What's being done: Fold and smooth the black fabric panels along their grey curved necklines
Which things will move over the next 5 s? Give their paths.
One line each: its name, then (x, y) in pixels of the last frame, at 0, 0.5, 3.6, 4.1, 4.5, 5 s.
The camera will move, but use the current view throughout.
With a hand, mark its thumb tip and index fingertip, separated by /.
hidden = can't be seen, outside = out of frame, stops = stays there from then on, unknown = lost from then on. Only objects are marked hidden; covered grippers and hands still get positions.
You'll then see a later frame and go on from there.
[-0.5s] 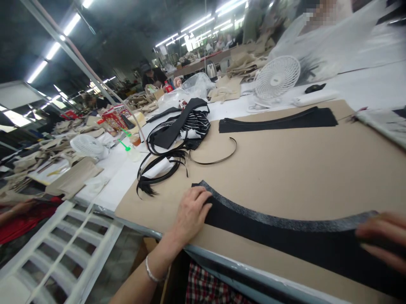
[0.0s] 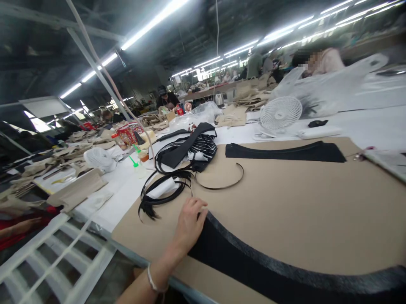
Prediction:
black fabric panel with grey curved neckline: (279, 279) (304, 294) stops
thin black curved strip: (227, 186) (252, 189) outside outside outside (288, 293)
left hand: (207, 210)/(211, 209) (242, 190)/(246, 193) outside unknown

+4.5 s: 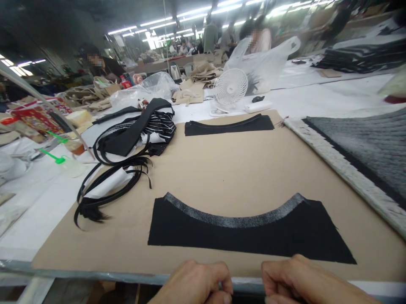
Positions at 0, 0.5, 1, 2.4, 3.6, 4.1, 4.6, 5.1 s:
black fabric panel with grey curved neckline: (246, 238) (246, 238) (240, 236) (253, 254) (253, 254) (244, 242) (241, 240) (240, 239)
thin black curved strip: (247, 297) (238, 236) (234, 221) (237, 215) (247, 225) (239, 222) (237, 222) (235, 222)
left hand: (223, 303)/outside (223, 232)/(220, 242) (220, 219)/(220, 226) (215, 213)/(204, 216) (232, 224)/(226, 225) (225, 227)/(220, 230) (221, 222)/(219, 226) (220, 221)/(217, 225)

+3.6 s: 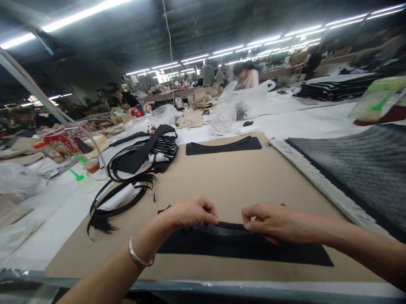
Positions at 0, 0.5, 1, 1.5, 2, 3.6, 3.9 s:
black fabric panel with grey curved neckline: (235, 246) (232, 244) (229, 243) (229, 243) (227, 243) (238, 242) (244, 240)
left hand: (218, 224)/(214, 226) (217, 233)/(212, 236) (214, 229)/(212, 233) (213, 228)/(211, 232) (212, 227)/(211, 232) (227, 242)/(240, 236) (227, 245)/(240, 234)
right hand: (249, 228)/(254, 234) (244, 230)/(248, 242) (241, 229)/(246, 240) (240, 227)/(245, 238) (239, 228)/(244, 238) (240, 232)/(239, 234) (251, 229)/(255, 225)

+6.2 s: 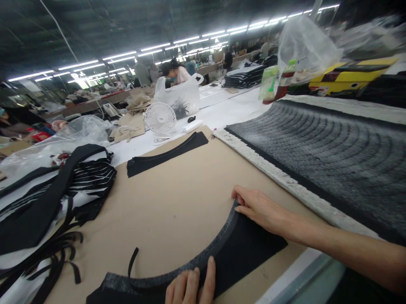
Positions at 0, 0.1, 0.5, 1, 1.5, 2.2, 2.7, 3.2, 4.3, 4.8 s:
black fabric panel with grey curved neckline: (219, 266) (219, 266) (221, 270) (213, 274) (189, 296) (209, 271) (211, 265) (212, 262) (196, 279) (195, 278)
thin black curved strip: (200, 261) (200, 261) (203, 261) (195, 265) (177, 280) (191, 266) (195, 261) (196, 261) (186, 272) (187, 271)
right hand: (240, 208)/(236, 203) (239, 208)/(239, 203) (244, 209)/(239, 211) (237, 220)/(228, 211) (207, 275)/(182, 287) (214, 274)/(180, 283) (210, 276)/(179, 284) (211, 276)/(181, 284) (174, 292)/(142, 301) (173, 295)/(141, 302)

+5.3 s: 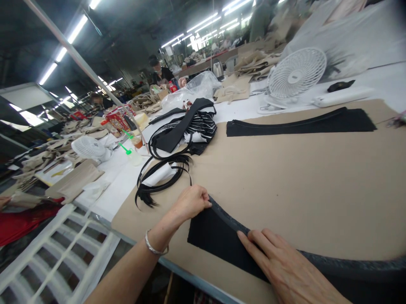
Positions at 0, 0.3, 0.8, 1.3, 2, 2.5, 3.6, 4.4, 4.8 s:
black fabric panel with grey curved neckline: (308, 272) (309, 272) (312, 275) (317, 279) (325, 249) (319, 247) (316, 245) (322, 247) (318, 246)
thin black curved strip: (297, 257) (298, 257) (301, 259) (312, 266) (313, 239) (308, 237) (307, 236) (310, 236) (307, 236)
left hand: (209, 205)/(206, 205) (208, 203)/(206, 207) (205, 196)/(206, 196) (209, 225)/(222, 218) (213, 241)/(226, 228) (213, 240)/(223, 224) (213, 219)/(222, 212) (217, 215)/(223, 219) (215, 217)/(222, 222)
right hand: (273, 263)/(240, 238) (270, 265)/(241, 237) (271, 265)/(242, 241) (280, 266)/(247, 242) (233, 226)/(229, 225) (230, 223)/(226, 223) (230, 222)/(224, 221) (231, 222)/(226, 223) (230, 223)/(226, 230)

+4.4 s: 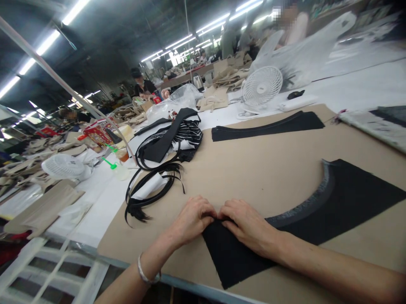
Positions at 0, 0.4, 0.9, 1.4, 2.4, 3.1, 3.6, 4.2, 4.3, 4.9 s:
black fabric panel with grey curved neckline: (301, 228) (298, 227) (297, 226) (297, 226) (294, 229) (293, 230) stops
thin black curved strip: (292, 220) (289, 220) (288, 218) (288, 218) (287, 219) (285, 222) stops
left hand: (211, 217)/(218, 220) (210, 219)/(218, 223) (207, 224)/(216, 226) (198, 221)/(214, 221) (201, 244)/(208, 239) (207, 226)/(216, 225) (208, 225)/(218, 228) (208, 234)/(220, 225) (207, 236)/(221, 221) (204, 251)/(217, 226)
right hand: (225, 222)/(221, 224) (225, 222)/(222, 230) (226, 225)/(223, 231) (226, 225)/(222, 231) (229, 233)/(227, 224) (229, 231)/(227, 228) (232, 229)/(229, 232) (231, 232)/(231, 237) (231, 233)/(230, 236) (232, 237)/(224, 229)

